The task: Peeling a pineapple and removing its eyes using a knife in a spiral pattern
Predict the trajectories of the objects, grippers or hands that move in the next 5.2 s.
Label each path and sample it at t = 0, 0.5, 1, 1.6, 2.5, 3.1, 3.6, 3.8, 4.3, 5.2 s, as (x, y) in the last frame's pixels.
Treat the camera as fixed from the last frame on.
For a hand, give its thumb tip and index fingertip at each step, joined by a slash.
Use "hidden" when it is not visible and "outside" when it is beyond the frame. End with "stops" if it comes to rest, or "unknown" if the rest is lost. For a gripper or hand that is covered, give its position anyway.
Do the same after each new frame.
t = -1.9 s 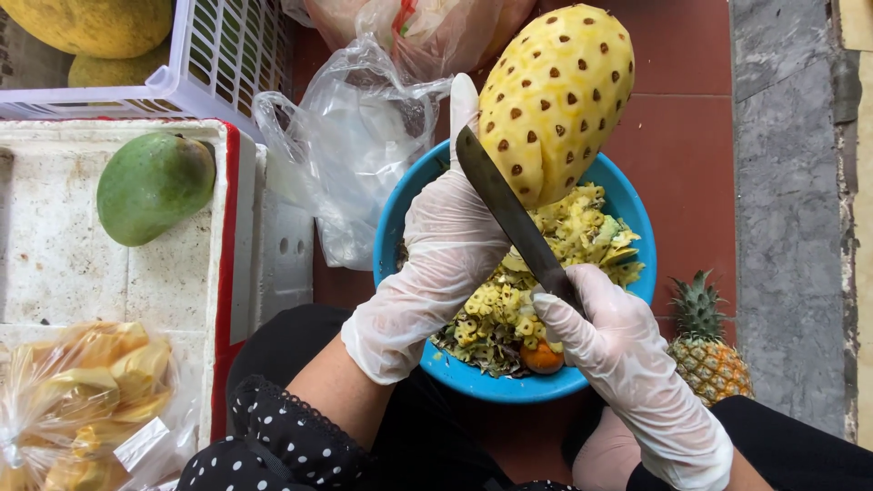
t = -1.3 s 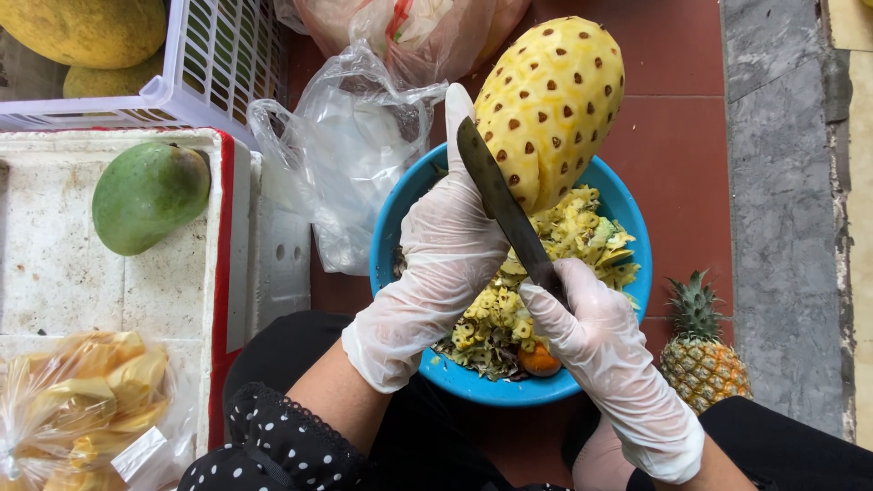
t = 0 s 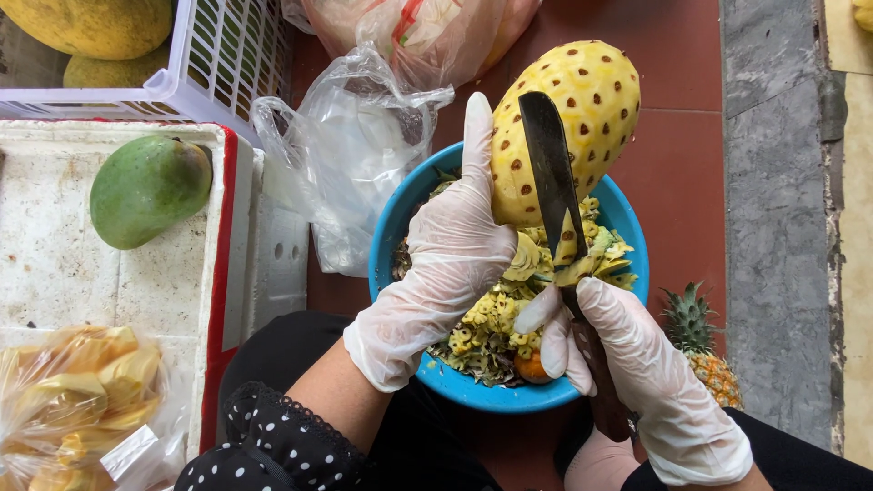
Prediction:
peeled yellow pineapple: (565, 130) (571, 139) (562, 145) (574, 129) (584, 135) (593, 147) (580, 150) (579, 151) (582, 152) (558, 130)
dark-bladed knife with wooden handle: (570, 252) (559, 246) (602, 220) (553, 254) (552, 246) (548, 231) (593, 258) (592, 258) (588, 240) (562, 245)
left hand: (494, 227)/(476, 105) (495, 238)/(481, 109) (487, 224)/(486, 112) (502, 207)/(488, 105) (499, 196)/(498, 109) (501, 222)/(509, 128) (491, 225)/(502, 116) (490, 219)/(502, 117) (511, 192)/(511, 117) (481, 228)/(473, 114)
right hand: (593, 278)/(536, 319) (578, 264)/(525, 309) (607, 254)/(544, 297) (557, 309)/(557, 318) (547, 295)/(546, 307) (547, 288)/(541, 281) (624, 269)/(548, 317) (621, 269)/(547, 316) (611, 242)/(539, 299) (564, 301)/(560, 304)

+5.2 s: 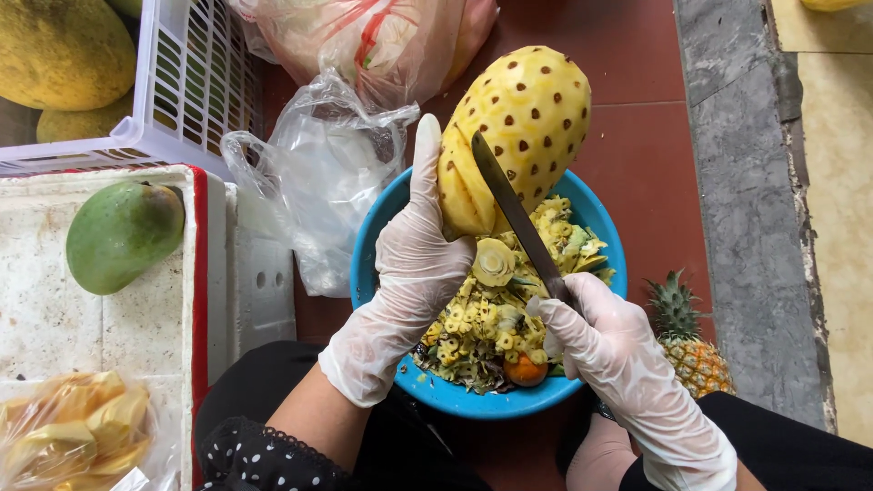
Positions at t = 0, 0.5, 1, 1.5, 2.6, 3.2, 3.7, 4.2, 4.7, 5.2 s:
peeled yellow pineapple: (516, 138) (519, 137) (524, 137) (540, 143) (541, 165) (560, 187) (530, 154) (513, 138) (522, 144) (501, 138)
dark-bladed knife with wooden handle: (535, 248) (536, 246) (539, 249) (539, 226) (576, 261) (577, 241) (567, 304) (529, 297) (554, 316) (527, 285)
left hand: (453, 238)/(430, 130) (454, 236)/(432, 126) (463, 228)/(434, 123) (470, 225)/(453, 127) (461, 255)/(462, 141) (479, 253)/(485, 152) (468, 254)/(449, 137) (479, 238)/(427, 133) (459, 247)/(435, 131) (484, 238)/(433, 151)
right hand: (539, 305)/(539, 307) (541, 303)/(541, 305) (541, 300)/(544, 310) (532, 260)/(522, 278) (601, 269)/(539, 319) (598, 244)/(533, 300) (570, 319)/(539, 338) (523, 338)/(531, 332) (542, 306)/(524, 326) (531, 335)/(532, 332)

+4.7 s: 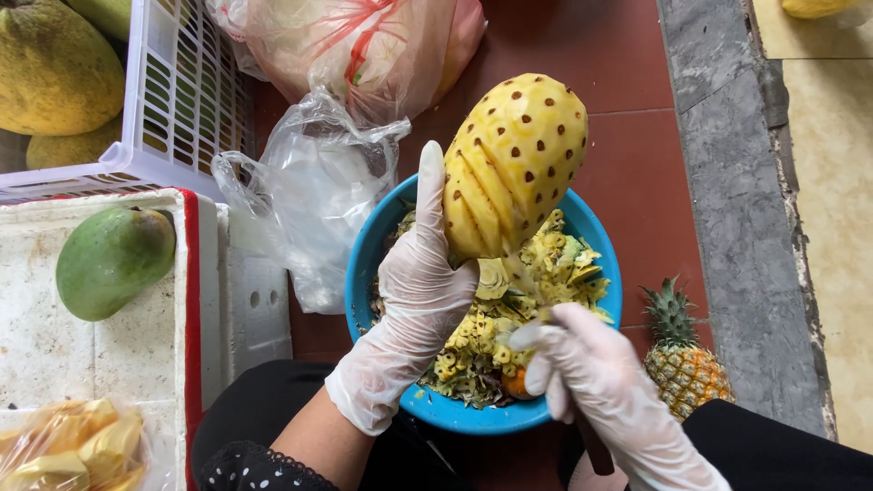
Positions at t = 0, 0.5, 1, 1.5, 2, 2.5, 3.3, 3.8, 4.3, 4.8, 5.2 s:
peeled yellow pineapple: (514, 165) (494, 158) (503, 156) (532, 167) (512, 168) (517, 169) (533, 183) (527, 169) (533, 173) (522, 175) (498, 161)
dark-bladed knife with wooden handle: (552, 334) (525, 301) (530, 297) (531, 266) (566, 310) (565, 311) (593, 303) (556, 313) (542, 278) (611, 295) (562, 319)
left hand: (455, 267)/(428, 156) (480, 257)/(427, 172) (471, 267)/(427, 167) (477, 276)/(442, 161) (472, 277)/(438, 169) (469, 282)/(442, 172) (467, 281)/(449, 166) (463, 273)/(439, 162) (465, 278)/(445, 167) (462, 263)/(441, 162) (460, 235)/(415, 151)
right hand: (541, 325)/(523, 343) (530, 353)/(532, 348) (534, 346)/(543, 335) (527, 310)/(528, 317) (590, 327)/(529, 374) (591, 323)/(533, 370) (601, 348)/(568, 357) (568, 366)/(561, 361) (539, 322)/(537, 328) (603, 308)/(582, 319) (569, 358)/(539, 372)

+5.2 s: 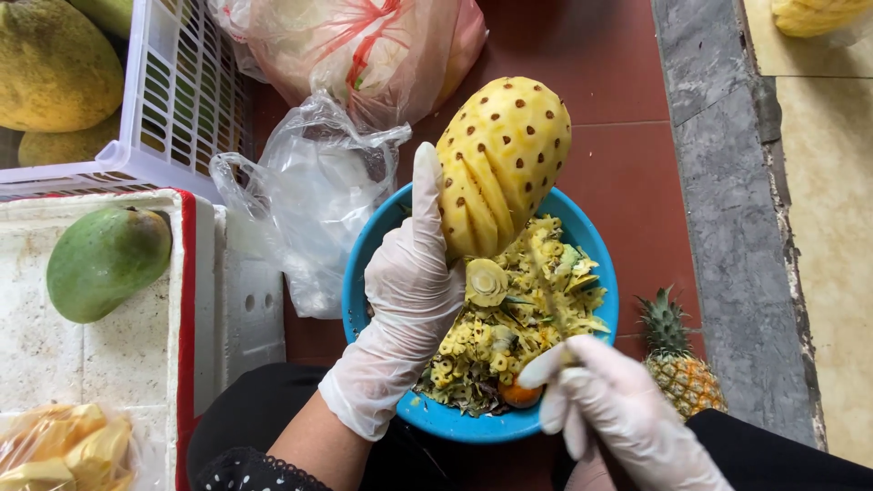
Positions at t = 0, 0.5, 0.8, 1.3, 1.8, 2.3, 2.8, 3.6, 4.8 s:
peeled yellow pineapple: (501, 166) (487, 161) (495, 157) (491, 170) (497, 168) (506, 171) (517, 172) (516, 176) (524, 191)
dark-bladed knife with wooden handle: (559, 325) (499, 320) (600, 304) (501, 308) (516, 294) (522, 292) (522, 264) (559, 282) (542, 261)
left hand: (459, 239)/(418, 154) (436, 227)/(402, 156) (445, 253)/(416, 163) (462, 273)/(463, 257) (466, 286)/(471, 239) (469, 293)/(470, 228) (475, 287)/(458, 207) (470, 285)/(476, 224) (471, 294)/(479, 221)
right hand: (566, 364)/(535, 378) (508, 374)/(508, 372) (599, 330)/(547, 342) (520, 364)/(522, 341) (530, 352)/(534, 337) (532, 350)/(537, 332) (524, 309)/(520, 320) (588, 295)/(528, 345) (559, 259)/(511, 307)

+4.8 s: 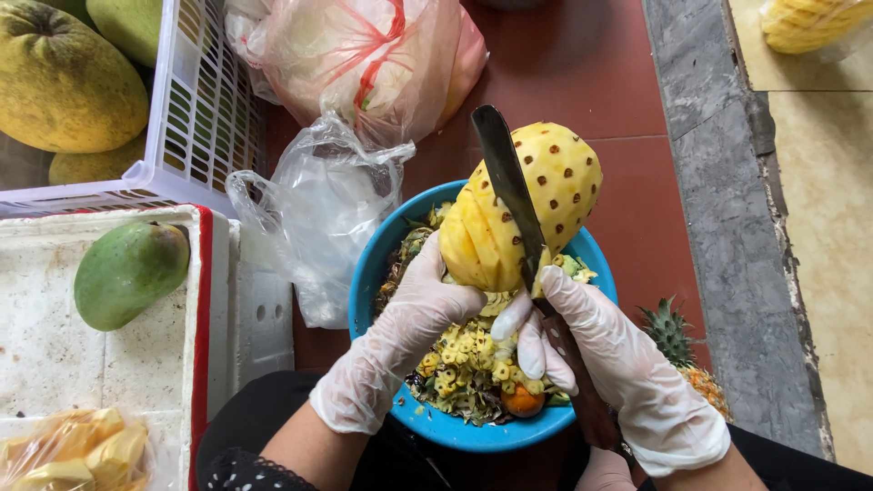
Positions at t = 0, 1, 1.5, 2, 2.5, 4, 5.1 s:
peeled yellow pineapple: (520, 205) (524, 209) (526, 203) (516, 206) (522, 208) (480, 187) (512, 227)
dark-bladed knife with wooden handle: (537, 270) (545, 281) (539, 260) (571, 293) (571, 288) (625, 299) (581, 265)
left hand: (471, 303)/(478, 234) (466, 294)/(446, 203) (461, 286)/(442, 198) (470, 288)/(454, 203) (471, 295)/(452, 204) (437, 273)/(404, 187) (473, 310)/(445, 230)
right hand: (552, 267)/(509, 315) (547, 333)/(553, 340) (537, 293)/(524, 314) (594, 298)/(537, 349) (594, 295)/(539, 347) (640, 301)/(578, 329) (580, 209)/(567, 245)

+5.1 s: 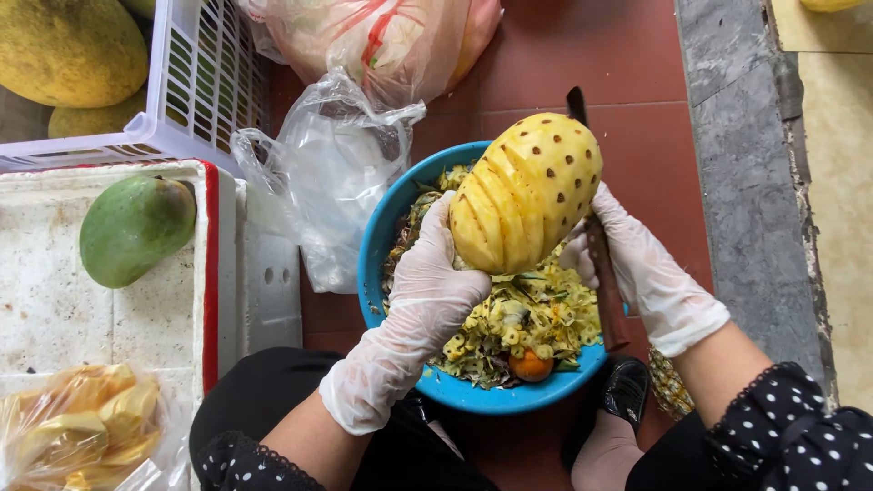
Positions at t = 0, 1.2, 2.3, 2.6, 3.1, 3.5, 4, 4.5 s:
peeled yellow pineapple: (525, 192) (572, 212) (495, 110) (489, 111) (501, 110) (505, 128) stops
dark-bladed knife with wooden handle: (596, 235) (568, 304) (515, 238) (502, 245) (521, 237) (514, 241) (508, 238) (509, 229)
left hand: (484, 277)/(455, 195) (513, 302)/(515, 237) (489, 238)/(454, 160) (483, 227)/(451, 175) (487, 222)/(469, 175) (479, 233)/(479, 204) (481, 239)/(471, 199) (501, 248)/(475, 196)
right hand: (598, 175)/(581, 214) (672, 175)/(616, 219) (528, 299)/(537, 280) (520, 297)/(528, 280) (527, 290)/(542, 274) (518, 290)/(535, 282) (516, 292)/(531, 292) (512, 282)/(526, 287)

